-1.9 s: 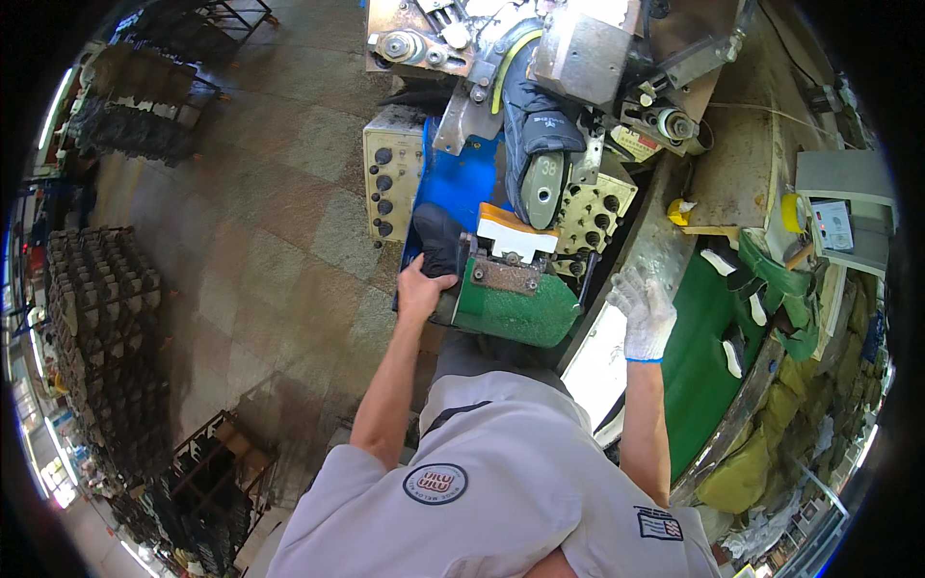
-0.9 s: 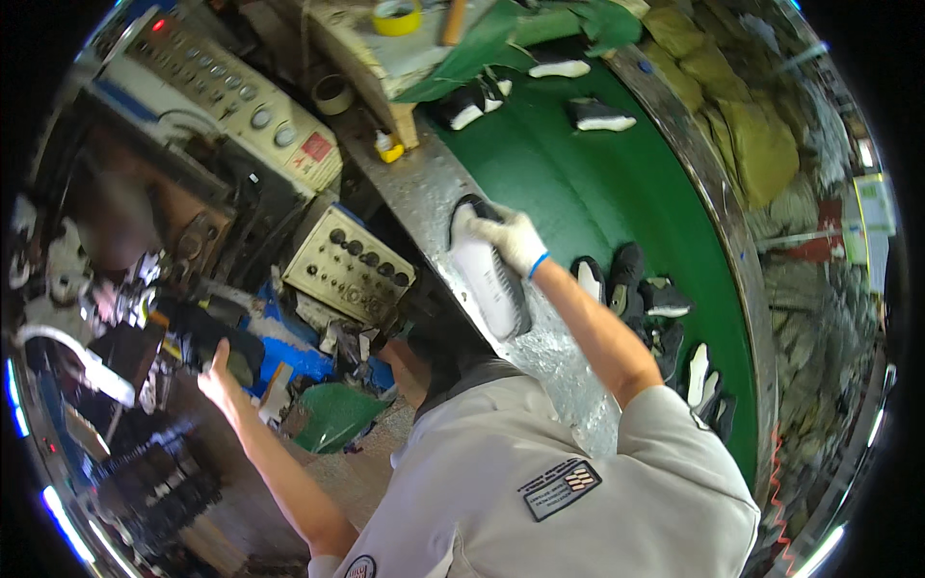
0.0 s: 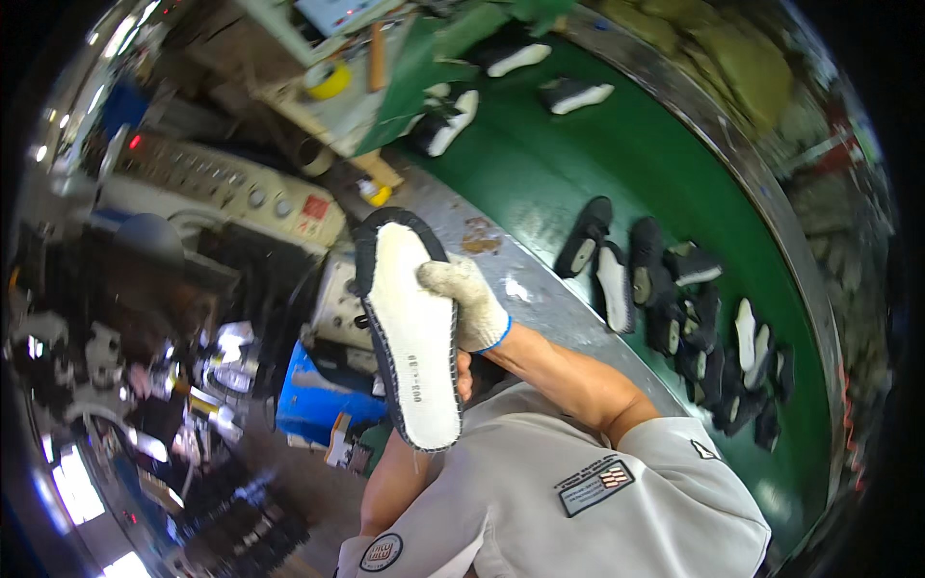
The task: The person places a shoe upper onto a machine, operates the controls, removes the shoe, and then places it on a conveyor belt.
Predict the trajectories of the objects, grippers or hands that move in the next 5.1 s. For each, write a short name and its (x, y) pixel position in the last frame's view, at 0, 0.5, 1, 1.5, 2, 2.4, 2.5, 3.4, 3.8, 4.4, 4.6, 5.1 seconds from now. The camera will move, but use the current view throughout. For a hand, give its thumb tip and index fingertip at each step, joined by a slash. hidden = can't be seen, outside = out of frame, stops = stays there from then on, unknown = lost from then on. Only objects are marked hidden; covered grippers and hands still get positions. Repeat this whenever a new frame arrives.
black shoe with white insole: (412, 327) (504, 225) (534, 204) stops
black shoe with white insole: (647, 260) (650, 254) (643, 252) (604, 277) (480, 321) (447, 342) (443, 343) (437, 351) (434, 354) (440, 354) (449, 346) (604, 279)
left hand: (399, 351)/(451, 340) (505, 233)/(502, 226) (526, 280)/(522, 275) (506, 244)/(520, 249) (347, 248)/(427, 217) (298, 293)/(362, 250) (299, 294)/(359, 252) (300, 283)/(353, 248) (302, 299)/(348, 249) (326, 302)/(368, 254) (342, 271)/(383, 243) (384, 296)/(388, 290)
right hand: (425, 270)/(399, 266) (647, 275)/(682, 272) (637, 270)/(665, 259) (636, 277)/(602, 267) (514, 306)/(470, 329) (478, 320)/(438, 349) (474, 320)/(436, 349) (447, 338)/(422, 344) (448, 334)/(422, 345) (455, 343)/(433, 346) (459, 332)/(435, 345) (620, 275)/(615, 274)

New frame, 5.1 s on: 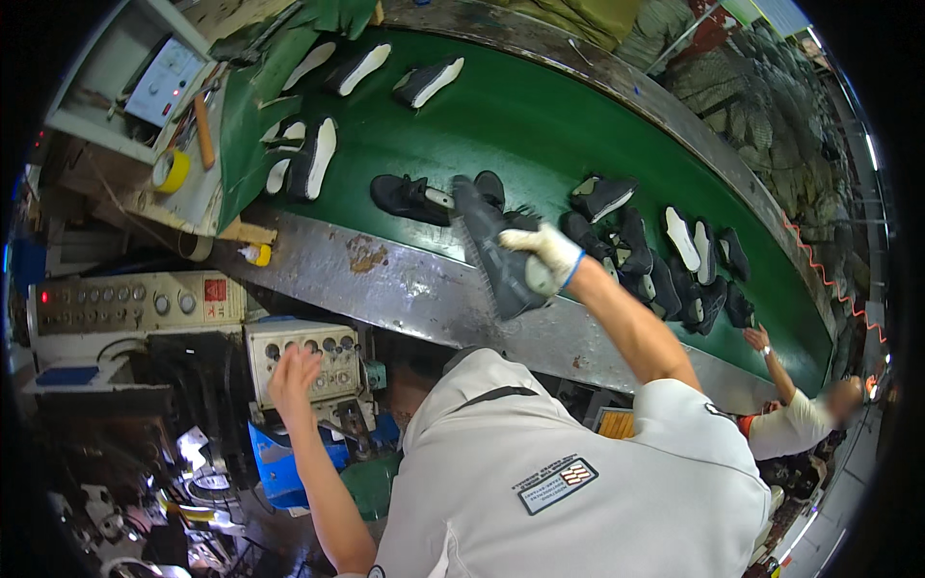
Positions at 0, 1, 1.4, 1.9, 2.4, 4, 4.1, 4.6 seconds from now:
black shoe with white insole: (428, 82) (431, 80) (411, 96) (230, 367) (236, 532) (226, 515) stops
left hand: (293, 352)/(297, 344) (331, 475)/(322, 470) (332, 450)/(325, 452) (254, 365)/(258, 355) (264, 515)/(249, 497) (228, 504)/(226, 499) (240, 505)/(242, 488) (240, 507)/(242, 484)
right hand: (511, 240)/(506, 241) (427, 84)/(455, 93) (417, 107)/(424, 96) (334, 319)/(294, 295) (300, 438)/(243, 443) (233, 481)/(227, 467) (236, 479)/(229, 465) (232, 475)/(232, 472)

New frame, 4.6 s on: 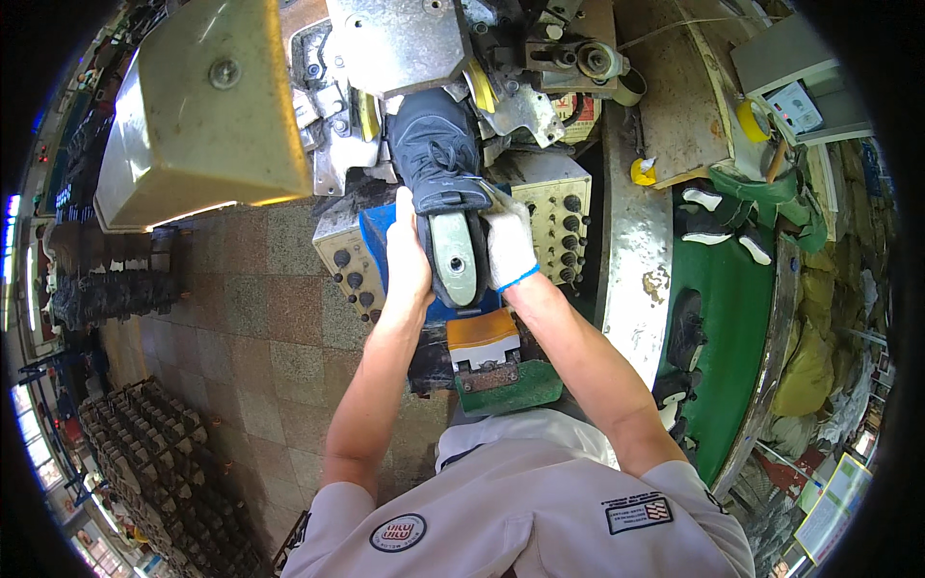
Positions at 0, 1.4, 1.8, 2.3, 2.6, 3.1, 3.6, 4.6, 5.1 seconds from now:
black shoe with white insole: (441, 192) (406, 235) (361, 256) (367, 238) (395, 209) hidden hidden hidden hidden
black shoe with white insole: (707, 227) (707, 227) (709, 232) (714, 253) (691, 296) (569, 313) (566, 332) (633, 406) (646, 394)
left hand: (396, 194)/(442, 195) (423, 219)/(379, 224) (365, 234)/(339, 270) (371, 227)/(346, 233) (411, 242)/(390, 221) (495, 249)/(489, 232) (455, 264)/(437, 235) (473, 367)/(564, 342) (520, 348)/(585, 329)
right hand: (479, 188)/(461, 177) (674, 267)/(667, 271) (688, 219)/(691, 252) (701, 254)/(688, 250) (683, 294)/(657, 281) (554, 288)/(518, 287) (587, 279)/(550, 278) (636, 393)/(626, 324) (691, 326)/(637, 279)

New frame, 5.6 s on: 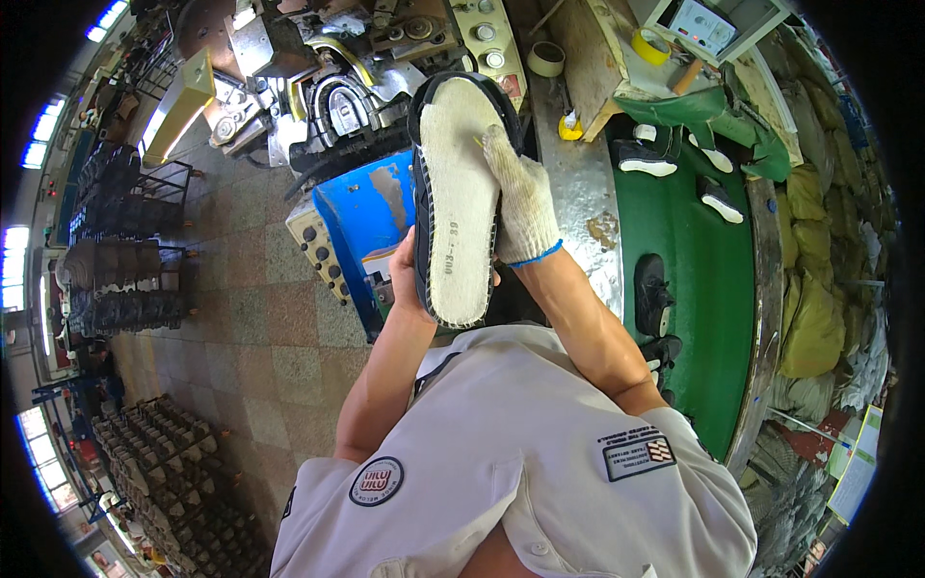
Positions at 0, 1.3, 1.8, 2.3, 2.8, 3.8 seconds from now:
black shoe with white insole: (460, 198) (458, 215) (438, 216) (416, 214) (382, 179) (405, 192)
left hand: (412, 225)/(463, 205) (448, 165)/(431, 167) (442, 188)/(425, 178) (326, 168)/(337, 164) (340, 149)/(340, 152) (348, 167)/(341, 177)
right hand: (492, 136)/(464, 142) (494, 188)/(443, 194) (471, 192)/(439, 191) (450, 188)/(423, 191) (413, 158)/(402, 152) (440, 178)/(429, 170)

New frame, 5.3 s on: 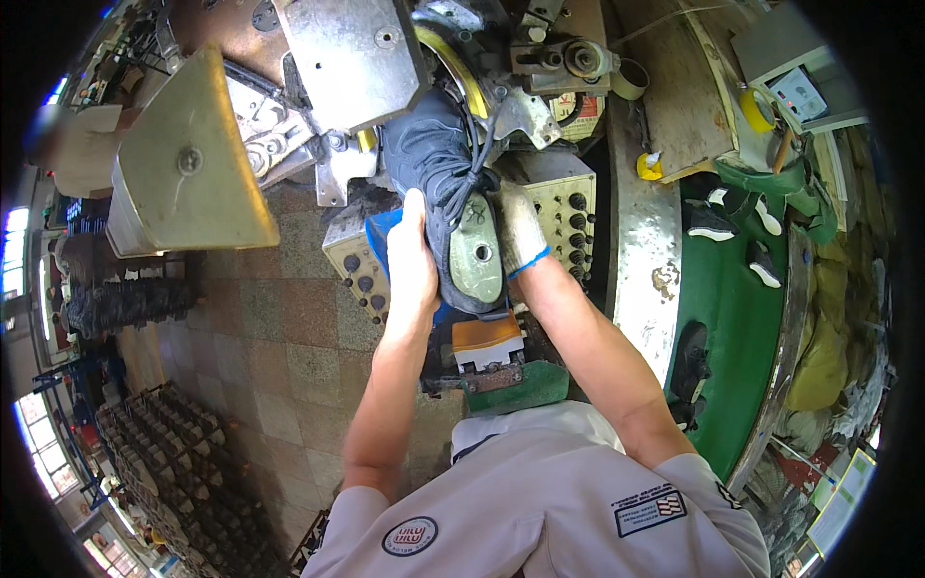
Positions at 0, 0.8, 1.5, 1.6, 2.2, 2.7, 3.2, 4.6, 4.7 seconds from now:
black shoe with white insole: hidden hidden hidden hidden hidden hidden hidden (629, 351) (656, 350)
left hand: (408, 195)/(445, 198) (435, 219)/(451, 213) (407, 205)/(440, 192) (406, 206)/(440, 195) (407, 201)/(443, 201) (408, 217)/(441, 202) (429, 260)/(418, 252) (644, 327)/(632, 322) (651, 319)/(637, 302)
right hand: (477, 166)/(461, 178) (476, 185)/(462, 203) (481, 176)/(464, 189) (481, 182)/(463, 185) (486, 179)/(462, 183) (477, 182)/(470, 208) (569, 198)/(545, 202) (694, 328)/(685, 282) (710, 331)/(706, 292)

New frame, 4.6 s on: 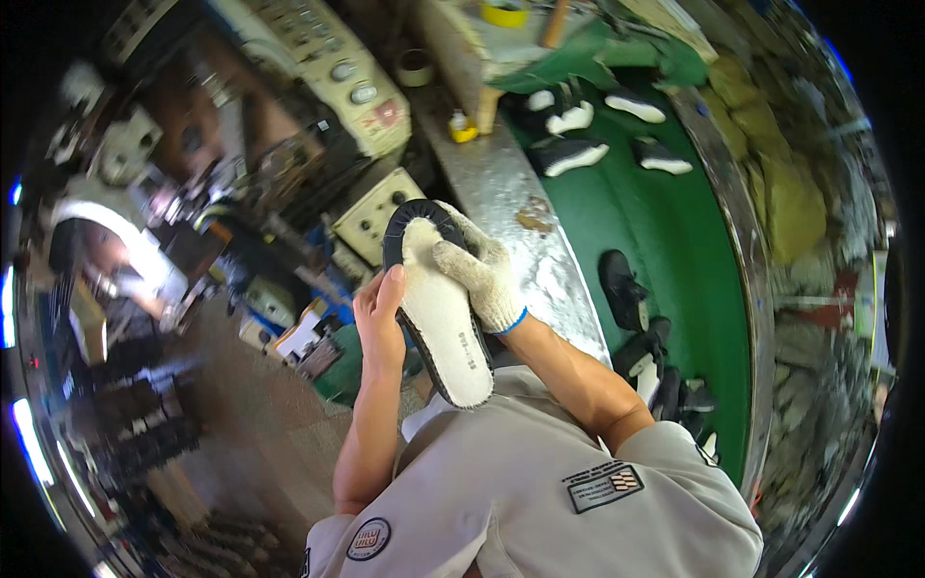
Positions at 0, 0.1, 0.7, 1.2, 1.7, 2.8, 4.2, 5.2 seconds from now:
black shoe with white insole: (438, 301) (483, 286) (660, 311) stops
black shoe with white insole: hidden hidden (233, 290) hidden hidden hidden (363, 344) (506, 262)
black shoe with white insole: (568, 155) (568, 155) (568, 155) (565, 167) (410, 253) (258, 265) (286, 243) hidden
left hand: (393, 275)/(409, 275) (416, 264)/(409, 256) (244, 300)/(214, 293) (259, 375)/(253, 373) (344, 237)/(350, 228) (232, 284)/(252, 264) (379, 364)/(346, 345) (250, 321)/(239, 318)
right hand: (438, 248)/(438, 213) (497, 237)/(499, 205) (627, 228)/(642, 237) (566, 164)/(571, 170) (441, 233)/(421, 235) (264, 247)/(261, 235) (417, 236)/(416, 225) (522, 214)/(505, 215)

